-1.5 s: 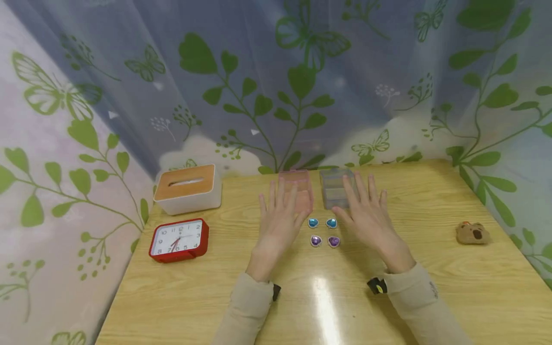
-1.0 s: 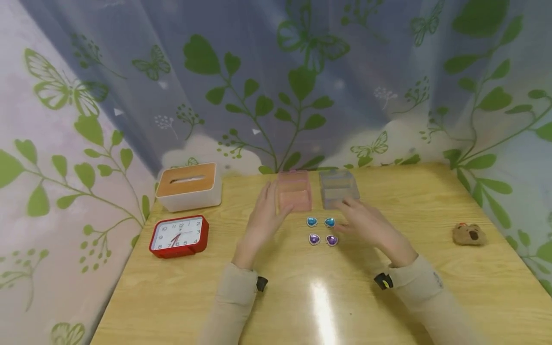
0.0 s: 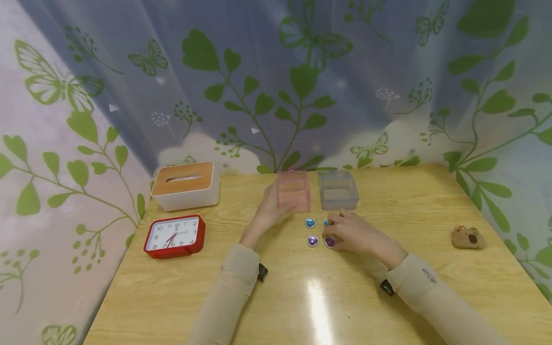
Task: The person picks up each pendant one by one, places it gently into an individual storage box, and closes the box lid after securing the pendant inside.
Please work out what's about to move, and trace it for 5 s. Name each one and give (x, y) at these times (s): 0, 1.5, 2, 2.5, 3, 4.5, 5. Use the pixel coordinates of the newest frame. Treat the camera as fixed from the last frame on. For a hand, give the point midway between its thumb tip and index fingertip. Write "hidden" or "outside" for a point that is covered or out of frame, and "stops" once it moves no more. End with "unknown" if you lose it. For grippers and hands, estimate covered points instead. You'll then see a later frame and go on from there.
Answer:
purple heart pendant: (330, 241) (318, 222) (304, 203) (296, 196) (293, 191) (284, 199) (284, 199)
right hand: (326, 241) (315, 221) (302, 204) (293, 193) (290, 190) (295, 182) (304, 207)

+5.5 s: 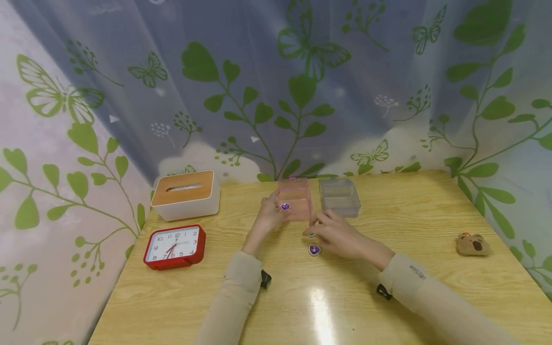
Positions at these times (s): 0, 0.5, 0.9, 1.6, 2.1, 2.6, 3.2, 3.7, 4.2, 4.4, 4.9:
purple heart pendant: (314, 249) (314, 249) (314, 249) (312, 249) (312, 242) (304, 219) (301, 203) (301, 202) (301, 199) (301, 200) (299, 211)
right hand: (309, 234) (310, 245) (311, 247) (308, 245) (309, 239) (302, 217) (298, 200) (297, 198) (299, 199) (299, 201) (298, 195)

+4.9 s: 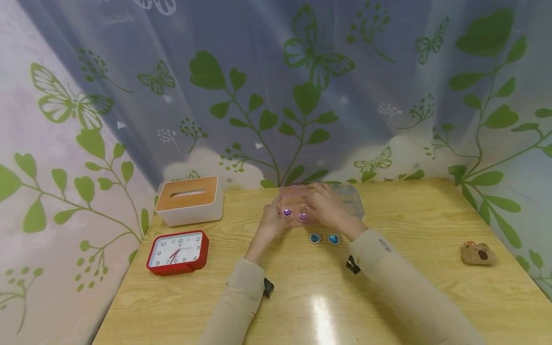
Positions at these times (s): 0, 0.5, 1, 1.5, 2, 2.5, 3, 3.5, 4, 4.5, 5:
blue heart pendant: (334, 239) (334, 239) (334, 239) (334, 239) (336, 241) (335, 240) (336, 241) (334, 216) (334, 206) stops
left hand: (286, 204) (287, 202) (316, 213) (332, 233) (336, 240) (331, 239) (336, 240) (335, 216) (335, 206) stops
right hand: (301, 201) (322, 186) (344, 186) (348, 195) (349, 200) stops

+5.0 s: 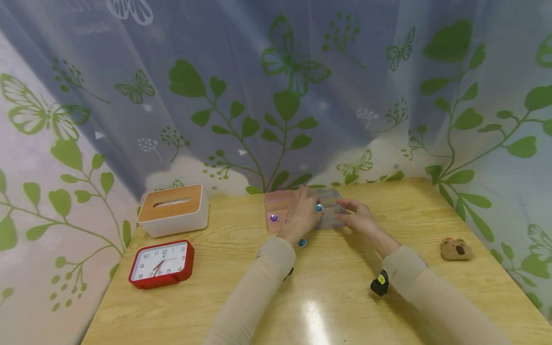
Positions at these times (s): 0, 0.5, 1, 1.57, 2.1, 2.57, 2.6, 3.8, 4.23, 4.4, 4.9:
blue heart pendant: (303, 242) (303, 242) (303, 242) (303, 242) (302, 242) (302, 241) (302, 242) (318, 212) (327, 208) (329, 208) (331, 207)
left hand: (319, 206) (317, 199) (324, 202) (314, 229) (304, 239) (300, 242) (300, 243) (320, 217) (327, 208) stops

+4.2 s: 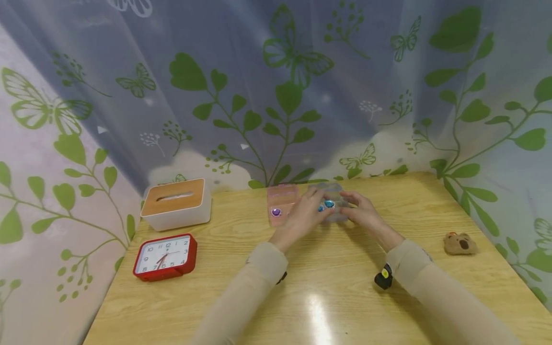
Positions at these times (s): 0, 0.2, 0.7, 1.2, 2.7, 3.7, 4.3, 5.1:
left hand: (329, 202) (332, 201) (333, 201) (337, 202) (312, 182) (316, 181) (321, 189) (324, 199)
right hand: (337, 198) (337, 199) (339, 199) (339, 199) (343, 177) (343, 177) (342, 188) (342, 198)

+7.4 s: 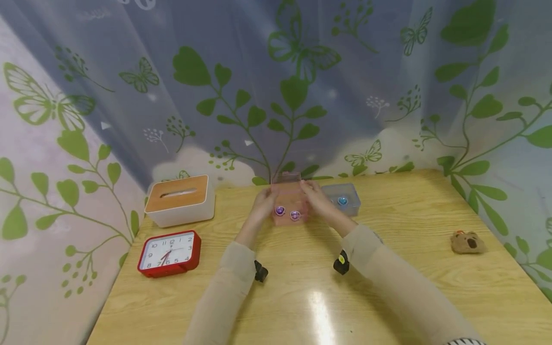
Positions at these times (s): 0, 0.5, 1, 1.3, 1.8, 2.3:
left hand: (275, 187) (275, 187) (273, 188) (274, 187) (278, 195) (279, 200)
right hand: (303, 180) (301, 178) (300, 181) (300, 185) (298, 193) (298, 198)

